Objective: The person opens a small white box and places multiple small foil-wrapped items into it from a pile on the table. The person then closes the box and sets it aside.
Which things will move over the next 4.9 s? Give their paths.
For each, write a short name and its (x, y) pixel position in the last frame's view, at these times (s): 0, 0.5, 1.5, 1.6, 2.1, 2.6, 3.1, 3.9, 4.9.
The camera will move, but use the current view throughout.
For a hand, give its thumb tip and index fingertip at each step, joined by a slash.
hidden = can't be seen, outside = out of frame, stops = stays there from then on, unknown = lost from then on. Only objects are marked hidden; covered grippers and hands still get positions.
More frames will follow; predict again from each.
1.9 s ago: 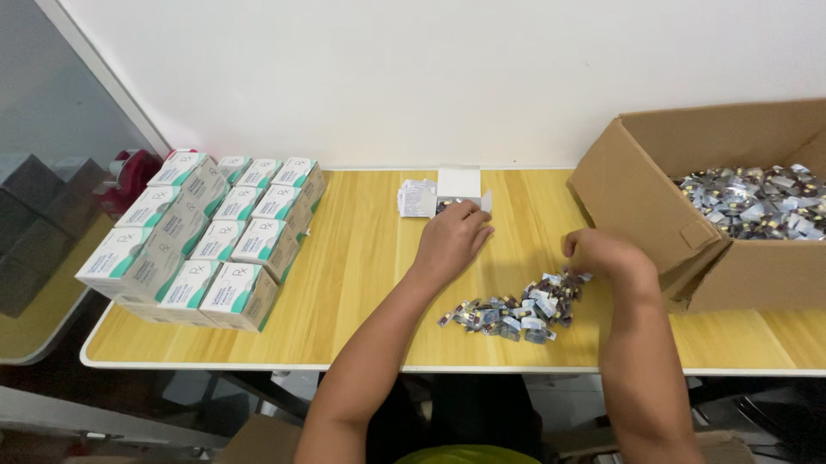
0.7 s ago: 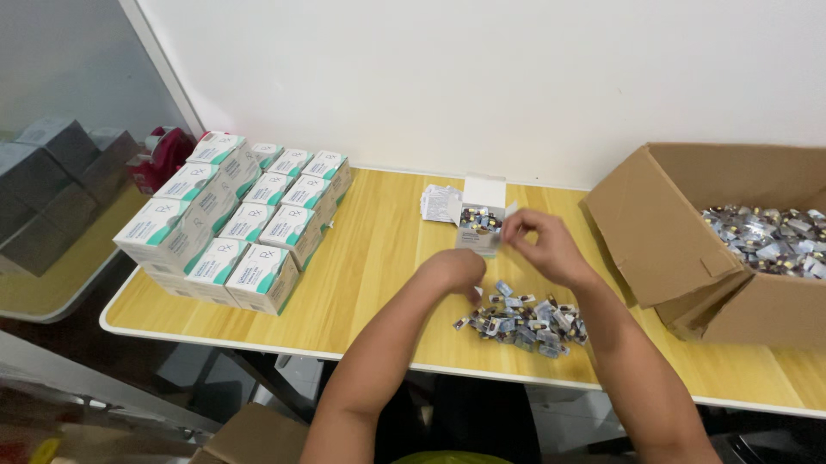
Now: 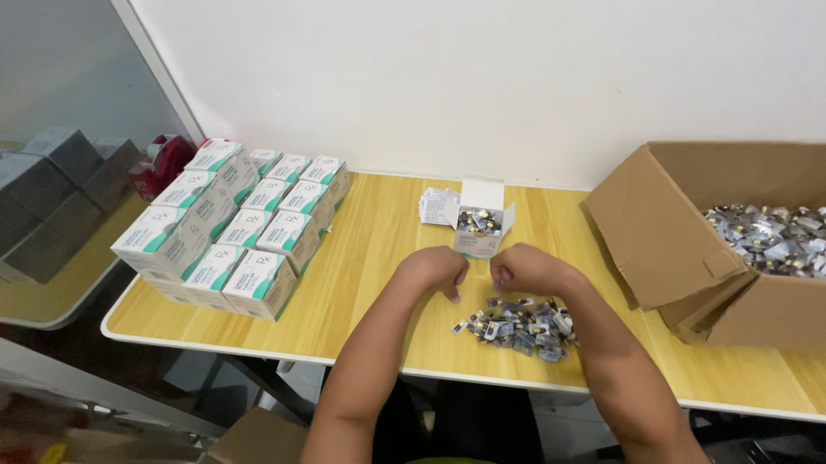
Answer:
left hand: (454, 301)/(455, 282) (484, 226)/(481, 215) (485, 227)/(481, 221) (489, 226)/(484, 221) (485, 285)/(481, 276) (502, 308)/(492, 294) (496, 246)/(491, 244) (472, 242)/(470, 245) (487, 245)/(487, 245)
right hand: (500, 289)/(498, 281) (525, 288)/(517, 280) (519, 304)/(518, 291) (516, 304)/(515, 292) (513, 299)/(509, 287) (505, 231)/(511, 228) (509, 237)/(514, 231) (488, 293)/(489, 285) (528, 290)/(520, 278)

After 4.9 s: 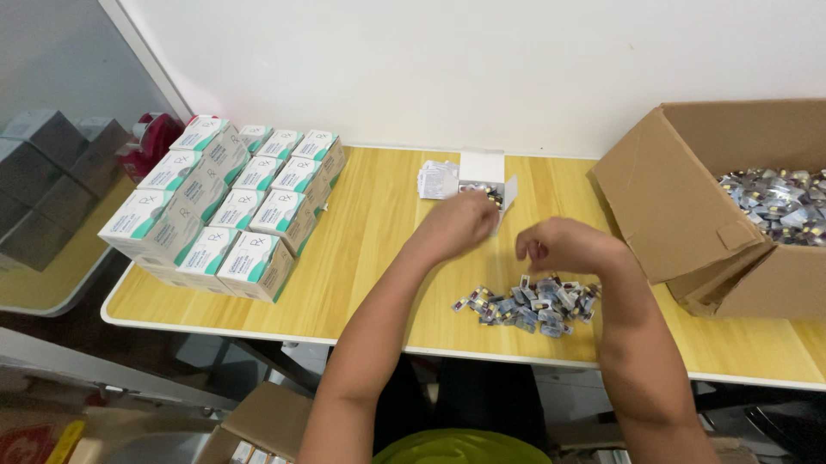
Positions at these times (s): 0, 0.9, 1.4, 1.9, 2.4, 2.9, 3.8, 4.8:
left hand: (488, 222)/(488, 221) (491, 283)/(492, 278) (476, 284)/(473, 275) (489, 246)/(483, 245) (452, 166)/(433, 172) (455, 180)/(444, 191) (457, 187)/(448, 198) (494, 234)/(485, 232)
right hand: (530, 267)/(523, 256) (520, 221)/(517, 214) (505, 287)/(511, 278) (503, 195)/(506, 187) (517, 178)/(529, 194) (518, 186)/(525, 205) (519, 189)/(525, 208) (523, 224)/(523, 220)

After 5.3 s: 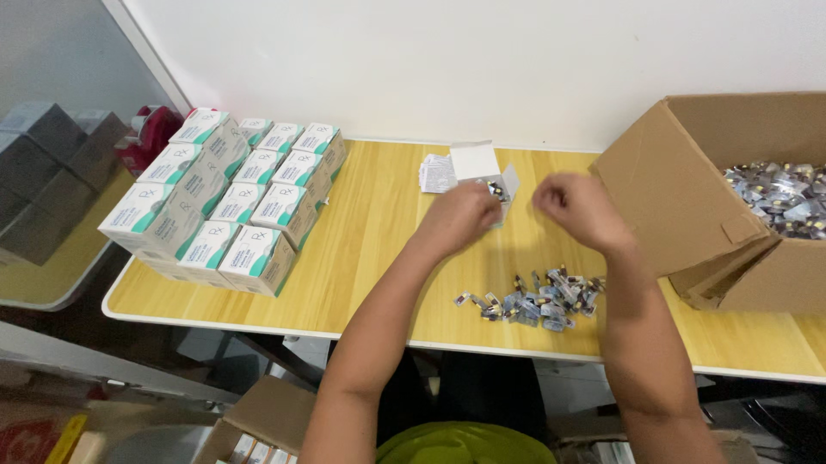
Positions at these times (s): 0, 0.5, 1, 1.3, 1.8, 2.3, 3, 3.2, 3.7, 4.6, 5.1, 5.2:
small white and teal box: (481, 188) (481, 188) (488, 195) (484, 186) (494, 193) (488, 192) (488, 192) (494, 200) stops
small foil-wrapped capsule: (462, 299) (462, 299) (462, 299) (462, 299) (462, 299) (462, 299) (462, 299) (462, 299) (462, 299) (474, 285) hidden hidden
left hand: (497, 215)/(492, 214) (519, 276)/(523, 276) (484, 185)/(483, 184) (505, 223)/(499, 223) (479, 207)/(481, 204) (517, 244)/(511, 237) (504, 220)/(500, 216) (493, 196)/(490, 188) (473, 172)/(473, 165) (466, 286)/(470, 280) (494, 262)/(493, 248) (487, 294)/(488, 275)
right hand: (536, 210)/(536, 203) (536, 274)/(529, 260) (514, 184)/(516, 175) (543, 244)/(538, 238) (529, 267)/(533, 260) (530, 197)/(535, 188) (533, 293)/(531, 279) (520, 303)/(518, 290) (490, 191)/(495, 176) (517, 193)/(516, 183) (523, 265)/(521, 258) (516, 296)/(522, 286)

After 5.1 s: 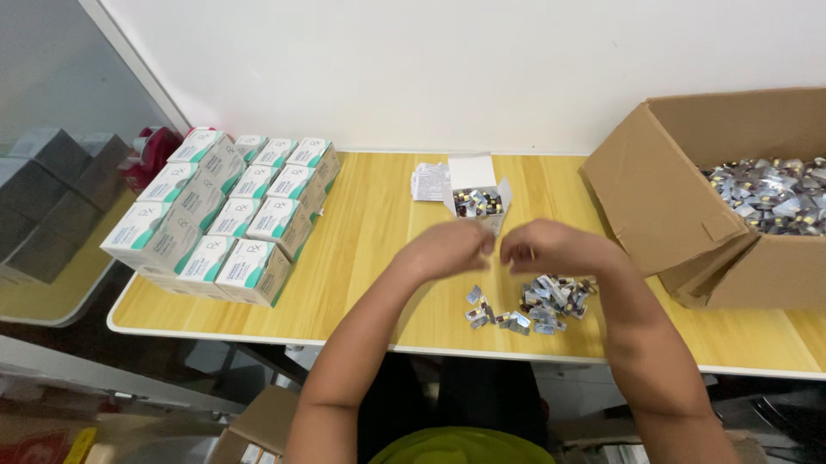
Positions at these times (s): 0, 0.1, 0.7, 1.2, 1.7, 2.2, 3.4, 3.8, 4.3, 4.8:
small foil-wrapped capsule: (475, 316) (475, 316) (475, 316) (475, 316) (483, 302) (483, 248) hidden hidden hidden hidden
left hand: (484, 265)/(483, 251) (478, 297)/(480, 279) (475, 190)/(472, 187) (467, 194)/(462, 191) (473, 312)/(480, 294) (473, 249)/(471, 247) (462, 199)/(435, 213) (446, 193)/(440, 190) (464, 204)/(462, 184) (465, 191)/(465, 170)
right hand: (512, 268)/(510, 261) (507, 298)/(512, 288) (497, 257)/(494, 257) (531, 189)/(532, 184) (535, 285)/(528, 273) (499, 179)/(500, 163) (514, 191)/(518, 205) (509, 195)/(511, 208) (505, 198)/(500, 177) (504, 200)/(494, 184)

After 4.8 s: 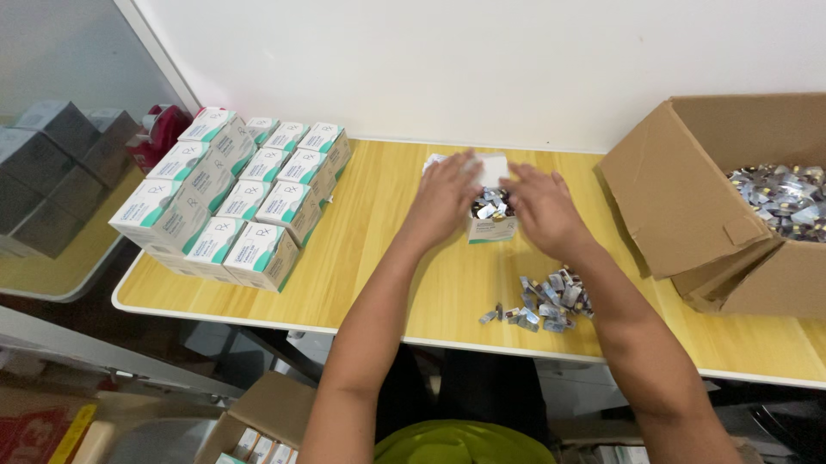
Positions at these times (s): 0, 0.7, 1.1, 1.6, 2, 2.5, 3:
left hand: (477, 187)/(477, 166) (486, 204)/(477, 183) (479, 201)/(491, 188) (481, 207)/(496, 193) (491, 219)/(500, 199) (488, 230)/(501, 202) (489, 232)/(500, 201)
right hand: (517, 198)/(506, 182) (503, 201)/(507, 176) (510, 209)/(507, 200) (506, 216)/(508, 210) (508, 215)/(510, 210) (517, 220)/(509, 213) (529, 208)/(518, 210)

